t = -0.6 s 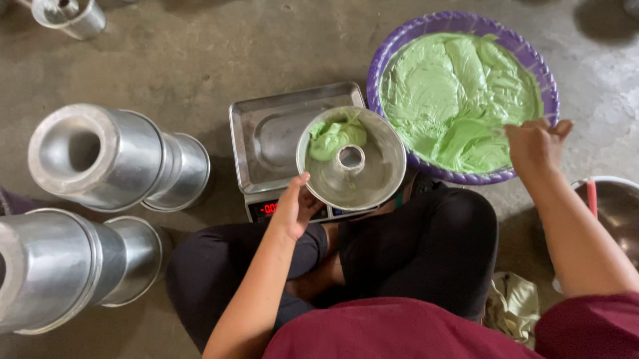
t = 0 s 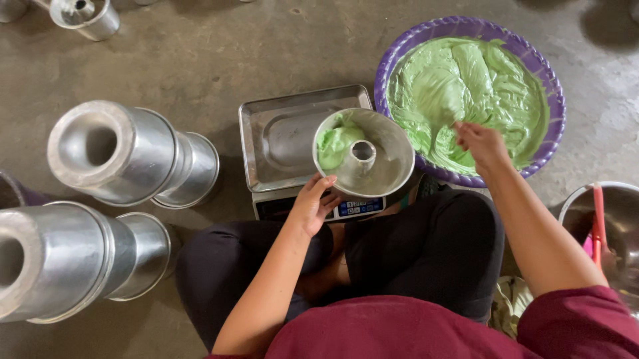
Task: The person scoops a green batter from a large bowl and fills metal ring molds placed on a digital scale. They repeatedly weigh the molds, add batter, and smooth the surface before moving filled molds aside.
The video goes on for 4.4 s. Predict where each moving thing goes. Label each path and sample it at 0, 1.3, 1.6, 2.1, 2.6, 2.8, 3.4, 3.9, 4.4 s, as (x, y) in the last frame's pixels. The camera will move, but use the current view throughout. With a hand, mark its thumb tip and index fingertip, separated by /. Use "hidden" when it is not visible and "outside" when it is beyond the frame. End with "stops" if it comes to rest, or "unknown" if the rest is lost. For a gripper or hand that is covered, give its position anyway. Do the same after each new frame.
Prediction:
metal ring mold with green batter: (363, 153) (363, 153) (360, 155) (358, 143) (355, 136) (345, 132) (326, 132) stops
batter-coated spoon: (447, 112) (481, 147) (462, 159) (435, 83) (369, 100) (355, 102) (501, 128) (493, 151) (435, 116)
left hand: (330, 179)/(331, 173) (328, 181)/(333, 182) (329, 185)/(332, 182) (334, 176)/(333, 170) (338, 175)/(325, 164) (328, 171)/(317, 164) (286, 185)/(276, 171) (268, 178)/(259, 164) (292, 155)/(285, 147)
right hand: (454, 125)/(453, 127) (511, 148)/(517, 157) (485, 160)/(491, 161) (456, 111)/(457, 109) (403, 103)/(408, 103) (385, 107)/(388, 103) (517, 153)/(514, 144) (513, 163)/(517, 166) (463, 133)/(459, 128)

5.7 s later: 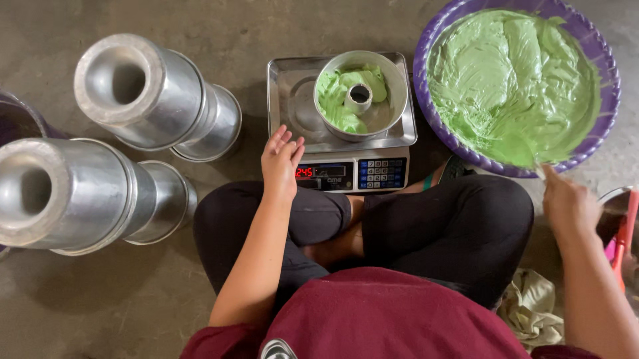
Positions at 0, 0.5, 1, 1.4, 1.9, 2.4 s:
batter-coated spoon: (521, 153) (524, 154) (378, 99) (369, 89) (349, 100) (333, 100)
left hand: (294, 144)/(286, 127) (295, 144)/(290, 128) (309, 129)/(305, 114) (312, 124)/(310, 112) (329, 122)/(320, 112) (320, 95)/(319, 86)
right hand: (558, 172)/(558, 156) (552, 168)/(544, 161) (413, 94)/(409, 93) (396, 73)/(396, 76) (363, 89)/(368, 87) (345, 90)/(348, 85)

